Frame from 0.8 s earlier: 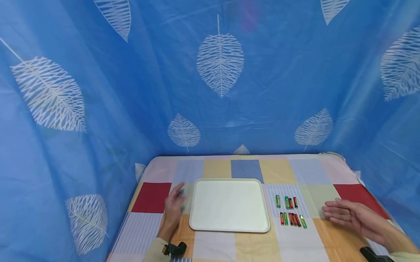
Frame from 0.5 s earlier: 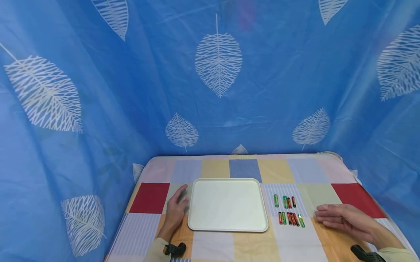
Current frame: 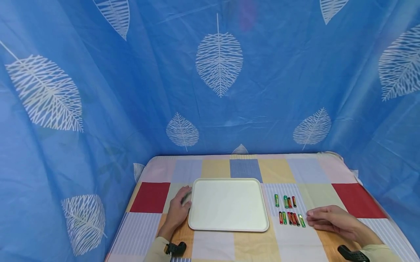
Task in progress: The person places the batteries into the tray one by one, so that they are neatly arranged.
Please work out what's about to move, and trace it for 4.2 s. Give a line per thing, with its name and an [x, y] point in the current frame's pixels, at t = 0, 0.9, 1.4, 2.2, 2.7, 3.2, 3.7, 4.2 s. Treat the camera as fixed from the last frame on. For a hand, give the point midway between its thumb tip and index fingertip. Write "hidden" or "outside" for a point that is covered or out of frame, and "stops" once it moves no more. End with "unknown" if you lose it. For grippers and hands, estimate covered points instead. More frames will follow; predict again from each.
green and yellow battery: [302, 221] [302, 224] [306, 227] [308, 214] [291, 203] [255, 198] [228, 199] [205, 202]
right hand: [311, 216] [305, 223] [307, 225] [308, 212] [293, 200] [256, 196] [228, 199] [206, 202]

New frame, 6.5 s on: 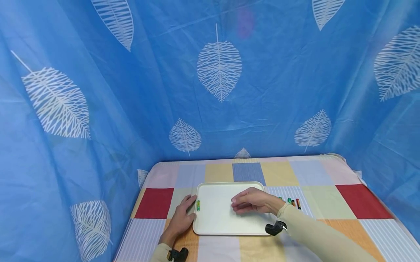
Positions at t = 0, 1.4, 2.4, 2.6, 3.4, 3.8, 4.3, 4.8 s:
red and black battery: [301, 221] [301, 221] [301, 221] [302, 222] [306, 224] [305, 216] [293, 208] [270, 204]
right hand: [234, 204] [313, 217] [304, 220] [303, 220] [306, 222] [305, 215] [293, 207] [271, 202]

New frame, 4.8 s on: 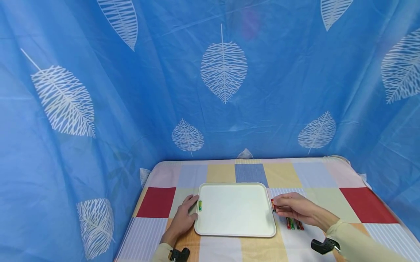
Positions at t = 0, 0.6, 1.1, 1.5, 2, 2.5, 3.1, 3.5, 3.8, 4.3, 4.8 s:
red and black battery: [273, 205] [248, 204] [228, 204] [216, 201] [208, 205] [204, 205] stops
right hand: [274, 204] [248, 203] [229, 202] [216, 200] [207, 204] [205, 205] [207, 205] [213, 203] [225, 202] [255, 203] [287, 206]

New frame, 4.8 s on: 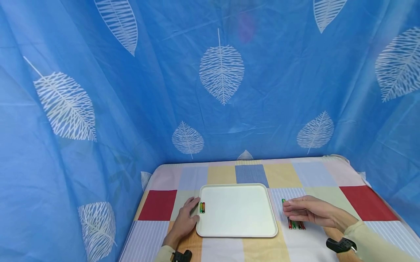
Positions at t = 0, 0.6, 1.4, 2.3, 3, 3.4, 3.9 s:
red battery: [303, 225] [303, 225] [303, 225] [304, 225] [305, 216] [296, 211] [274, 208]
right hand: [288, 205] [314, 213] [308, 219] [306, 224] [306, 215] [296, 207] [274, 206]

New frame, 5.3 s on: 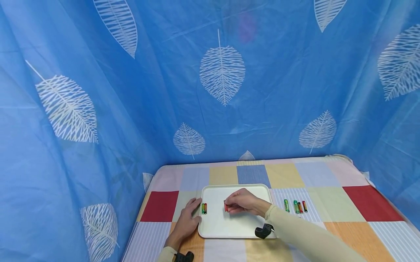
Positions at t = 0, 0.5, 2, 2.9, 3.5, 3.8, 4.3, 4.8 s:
red battery: [226, 206] [216, 206] [208, 208] stops
right hand: [226, 204] [216, 205] [210, 208] [225, 208] [262, 210] [280, 214] [306, 218] [310, 224]

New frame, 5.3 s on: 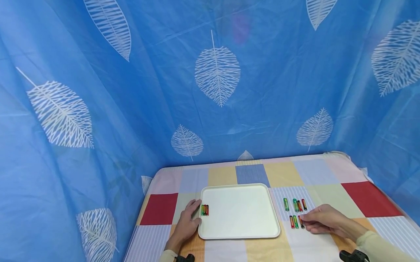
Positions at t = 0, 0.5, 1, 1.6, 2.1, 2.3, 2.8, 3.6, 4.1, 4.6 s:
red and black battery: [301, 222] [302, 223] [304, 224] [305, 219] [302, 214] [298, 213] [279, 211] [244, 209] [226, 209] [211, 209]
right hand: [304, 221] [304, 224] [305, 224] [308, 221] [305, 216] [300, 214] [281, 212] [246, 210] [228, 211] [212, 211]

